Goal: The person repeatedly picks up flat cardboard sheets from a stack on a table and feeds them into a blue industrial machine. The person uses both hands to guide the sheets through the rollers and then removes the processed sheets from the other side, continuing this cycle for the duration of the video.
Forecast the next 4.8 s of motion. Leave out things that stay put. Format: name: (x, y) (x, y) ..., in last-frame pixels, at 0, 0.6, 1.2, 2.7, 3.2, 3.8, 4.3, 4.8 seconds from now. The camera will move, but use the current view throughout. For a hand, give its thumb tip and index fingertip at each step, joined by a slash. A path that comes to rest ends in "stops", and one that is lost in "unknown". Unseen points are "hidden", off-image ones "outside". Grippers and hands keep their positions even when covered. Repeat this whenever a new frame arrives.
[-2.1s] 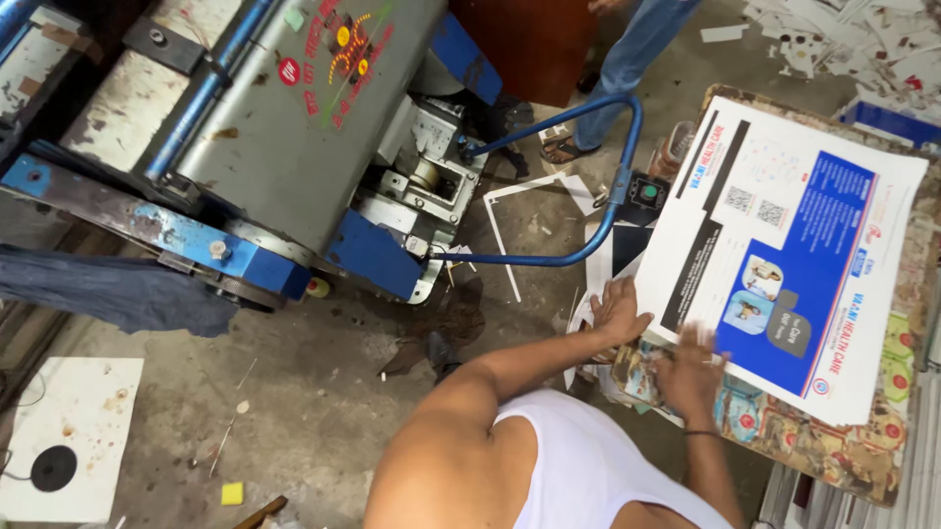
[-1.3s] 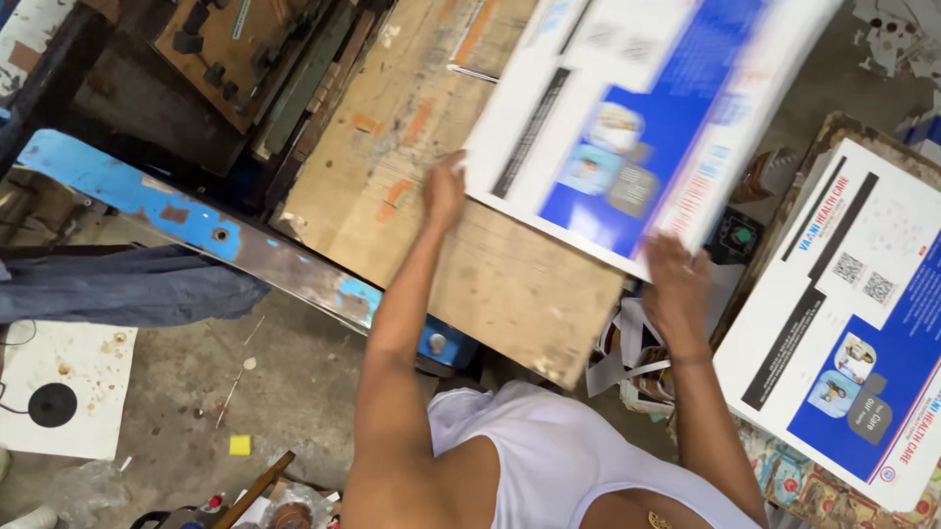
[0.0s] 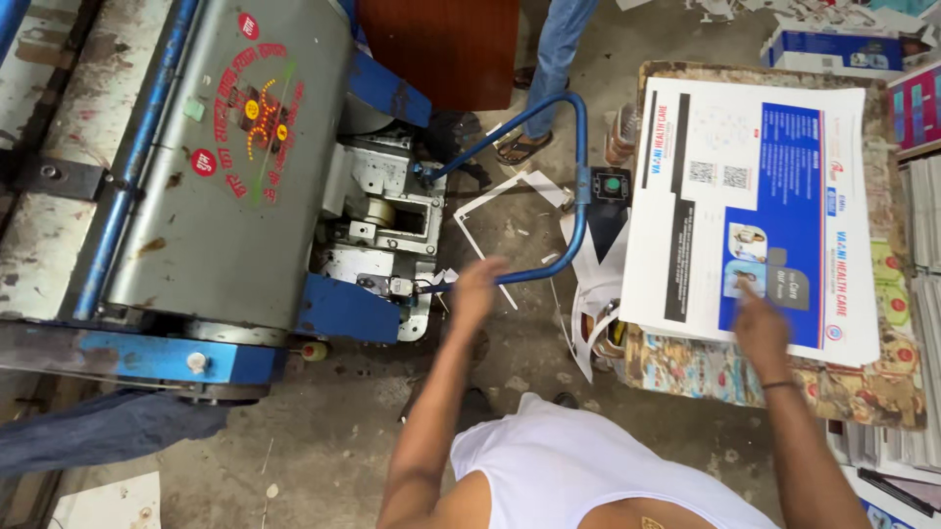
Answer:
blue and white printed sheet: (753, 220) (778, 212) (404, 97) hidden (238, 181) hidden hidden hidden
blue and white printed sheet: hidden (701, 198) (701, 198) (771, 225) (741, 212) (305, 78) (179, 25) (179, 25)
blue and white printed sheet: hidden hidden hidden hidden (705, 181) (705, 181) (705, 181) (753, 197)
left hand: (489, 270)/(501, 262) (713, 276)/(721, 222) (311, 203)/(312, 192) (645, 291)/(630, 257) (689, 267)/(698, 204) (284, 207)/(280, 200) (145, 223)/(143, 219) (333, 267)/(333, 252)
right hand: (742, 304)/(737, 276) (717, 345)/(747, 316) (471, 221)/(451, 195) (772, 311)/(807, 285) (734, 326)/(767, 304) (438, 199)/(416, 177) (614, 152)/(616, 148) (686, 243)/(680, 220)

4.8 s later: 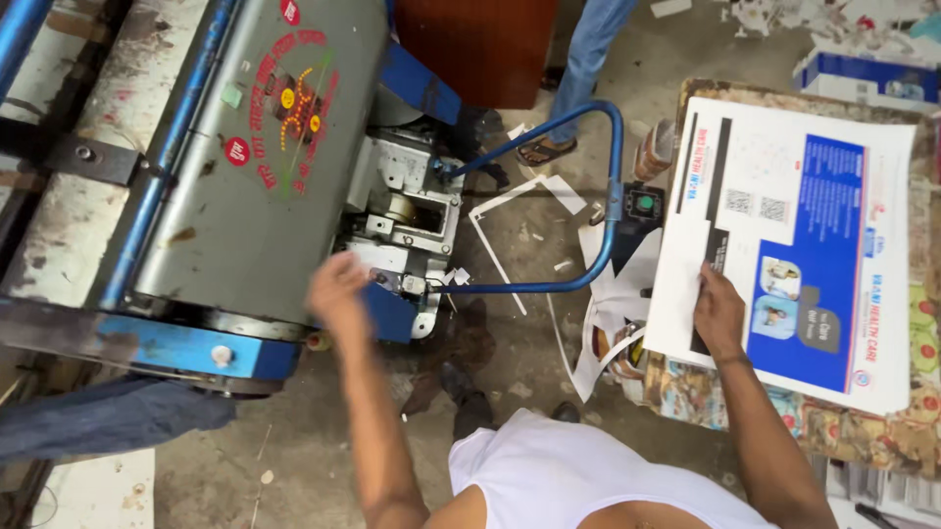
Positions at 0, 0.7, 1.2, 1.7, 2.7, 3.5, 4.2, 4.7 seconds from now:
blue and white printed sheet: (787, 253) (812, 277) (558, 102) (365, 101) hidden (310, 98) hidden hidden
blue and white printed sheet: hidden (728, 242) (728, 242) (728, 242) (793, 270) (643, 154) (362, 102) hidden
blue and white printed sheet: hidden hidden hidden hidden hidden (804, 273) (804, 273) (798, 255)
left hand: (342, 274)/(343, 257) (739, 340)/(751, 289) (408, 189)/(404, 166) (248, 188)/(245, 184) (614, 313)/(623, 296) (494, 221)/(507, 205) (243, 181)/(242, 181) (174, 312)/(160, 297)
right hand: (709, 289)/(706, 265) (726, 387)/(761, 361) (595, 264)/(584, 219) (451, 201)/(448, 190) (835, 349)/(867, 340) (652, 319)/(674, 283) (533, 184)/(533, 180) (704, 254)/(737, 231)

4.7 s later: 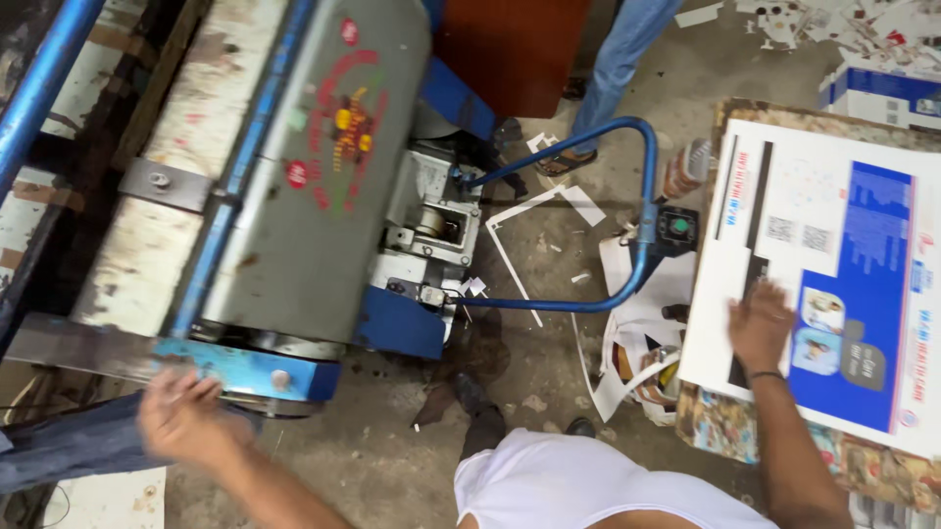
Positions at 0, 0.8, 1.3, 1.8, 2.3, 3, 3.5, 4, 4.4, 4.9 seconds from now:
blue and white printed sheet: (823, 279) (844, 281) (686, 173) (408, 140) hidden hidden (334, 227) hidden hidden hidden
blue and white printed sheet: hidden hidden (794, 267) (794, 267) (794, 267) (839, 277) (814, 265) (470, 140) (390, 142) hidden
blue and white printed sheet: hidden hidden hidden hidden hidden hidden (835, 286) (835, 286) (835, 286) (825, 235)
left hand: (184, 387)/(170, 371) (755, 383)/(738, 332) (501, 251)/(512, 233) (282, 224)/(282, 218) (142, 345)/(137, 335) (729, 364)/(699, 326) (702, 327)/(724, 287) (343, 229)/(343, 219) (268, 215)/(263, 211) (313, 230)/(309, 217)
right hand: (734, 294)/(769, 270) (755, 437)/(781, 402) (691, 333)/(713, 311) (467, 245)/(457, 229) (583, 361)/(559, 337) (776, 402)/(826, 373) (769, 396)/(820, 378) (518, 250)/(495, 222) (549, 224)/(551, 219) (714, 241)/(751, 218)

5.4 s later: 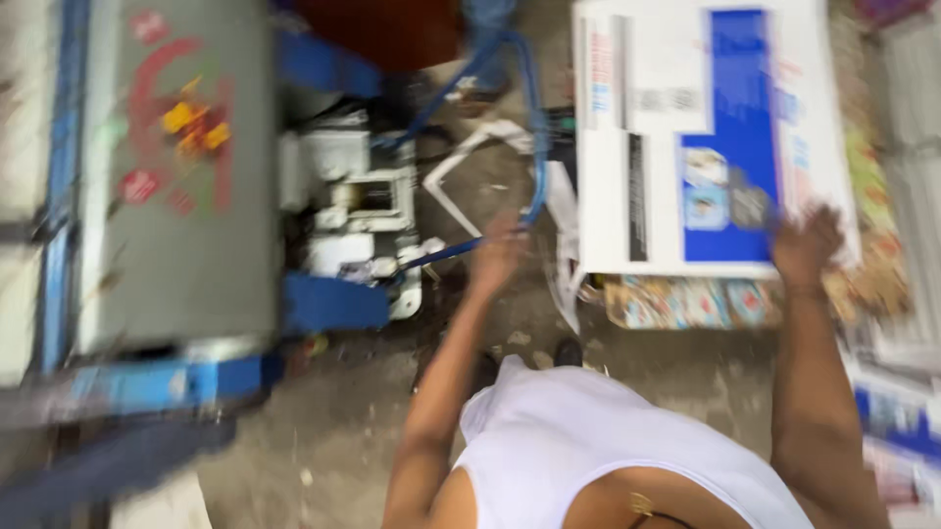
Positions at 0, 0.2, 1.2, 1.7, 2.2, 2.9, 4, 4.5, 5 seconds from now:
blue and white printed sheet: (706, 140) (746, 169) (265, 70) (156, 81) hidden hidden hidden hidden hidden
blue and white printed sheet: hidden hidden (731, 163) (731, 163) (731, 163) (755, 160) (236, 71) stops
blue and white printed sheet: hidden hidden hidden hidden hidden (663, 157) (663, 157) (691, 133) (731, 157)
left hand: (515, 241)/(520, 225) (621, 259)/(601, 232) (210, 192)/(208, 183) (54, 254)/(47, 248) (343, 233)/(346, 216) (671, 228)/(669, 177) (133, 188)/(134, 187) (173, 285)/(166, 271) (623, 244)/(592, 215)
right hand: (765, 212)/(799, 196) (700, 275)/(733, 244) (351, 176)/(322, 152) (485, 200)/(490, 195) (605, 285)/(598, 260) (696, 302)/(724, 273) (443, 167)/(439, 160) (619, 181)/(624, 154) (686, 275)/(715, 236)

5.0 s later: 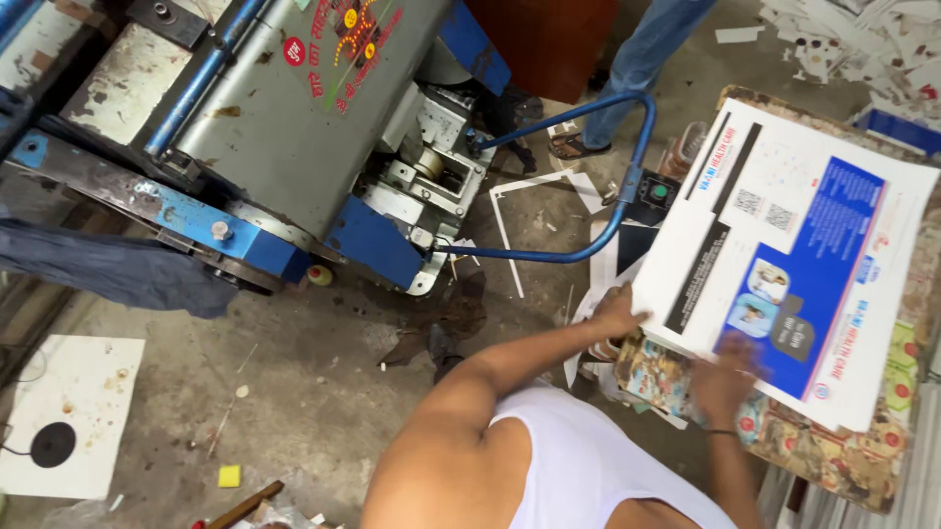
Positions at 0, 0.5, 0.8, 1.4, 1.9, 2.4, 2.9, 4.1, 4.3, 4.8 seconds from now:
blue and white printed sheet: (779, 262) (728, 206) (550, 40) (332, 26) (332, 26) (332, 26) (332, 26) hidden hidden hidden
blue and white printed sheet: hidden (796, 310) (796, 310) (796, 310) (768, 217) (799, 273) (750, 225) hidden hidden hidden
blue and white printed sheet: hidden hidden hidden hidden hidden hidden (789, 293) (789, 293) (789, 293) (784, 227)
left hand: (647, 306)/(627, 268) (621, 215)/(642, 181) (394, 120)/(398, 102) (234, 92)/(233, 93) (266, 151)/(267, 138) (660, 321)/(642, 283) (662, 233)/(688, 187) (150, 115)/(139, 102) (285, 143)/(282, 126) (646, 280)/(636, 245)
right hand: (698, 355)/(739, 329) (677, 320)/(716, 309) (558, 218)/(557, 180) (586, 160)/(585, 155) (673, 254)/(696, 235) (696, 354)/(746, 326) (701, 337)/(746, 327) (565, 258)/(565, 254) (554, 318)/(544, 305) (719, 309)/(770, 295)

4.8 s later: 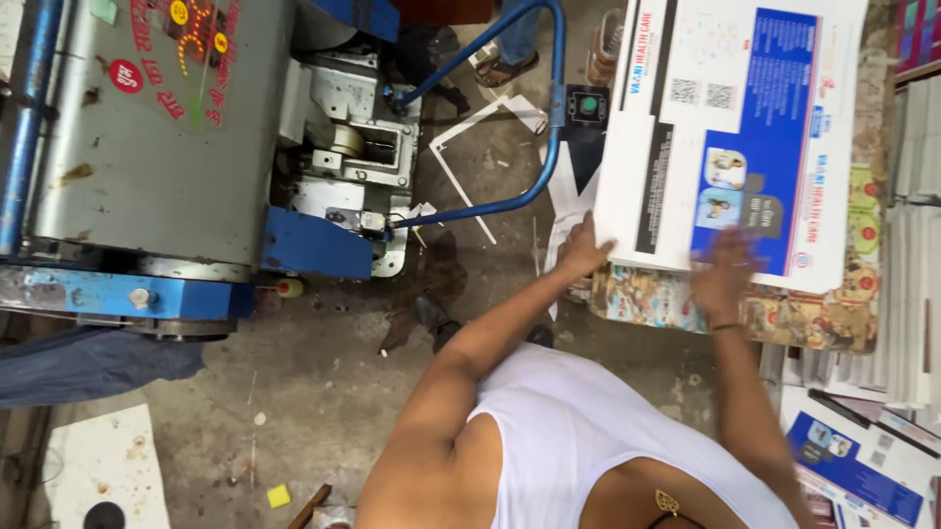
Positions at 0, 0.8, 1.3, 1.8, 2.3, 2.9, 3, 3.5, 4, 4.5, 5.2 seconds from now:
blue and white printed sheet: (732, 140) (472, 42) (287, 44) hidden hidden hidden (108, 145) hidden hidden hidden hidden
blue and white printed sheet: hidden (707, 149) (707, 149) (707, 149) (717, 153) (717, 113) (674, 145) (342, 48) (223, 31) hidden hidden
blue and white printed sheet: hidden hidden hidden hidden hidden (739, 166) (739, 166) (739, 166) (739, 166) (739, 166) (768, 143)
left hand: (606, 237)/(585, 202) (334, 153)/(331, 128) (192, 162)/(188, 159) outside (498, 244)/(508, 224) (634, 213)/(643, 151) (554, 200)/(565, 150) (239, 161)/(232, 151) (108, 171)/(102, 166) (295, 231)/(297, 214) (686, 226)/(676, 178)
right hand: (688, 246)/(736, 217) (540, 204)/(548, 175) (355, 153)/(344, 135) (503, 248)/(495, 237) (733, 244)/(744, 228) (674, 288)/(706, 263) (645, 276)/(683, 252) (397, 164)/(372, 137) (457, 171)/(457, 166) (559, 296)/(548, 284) (698, 290)/(724, 261)

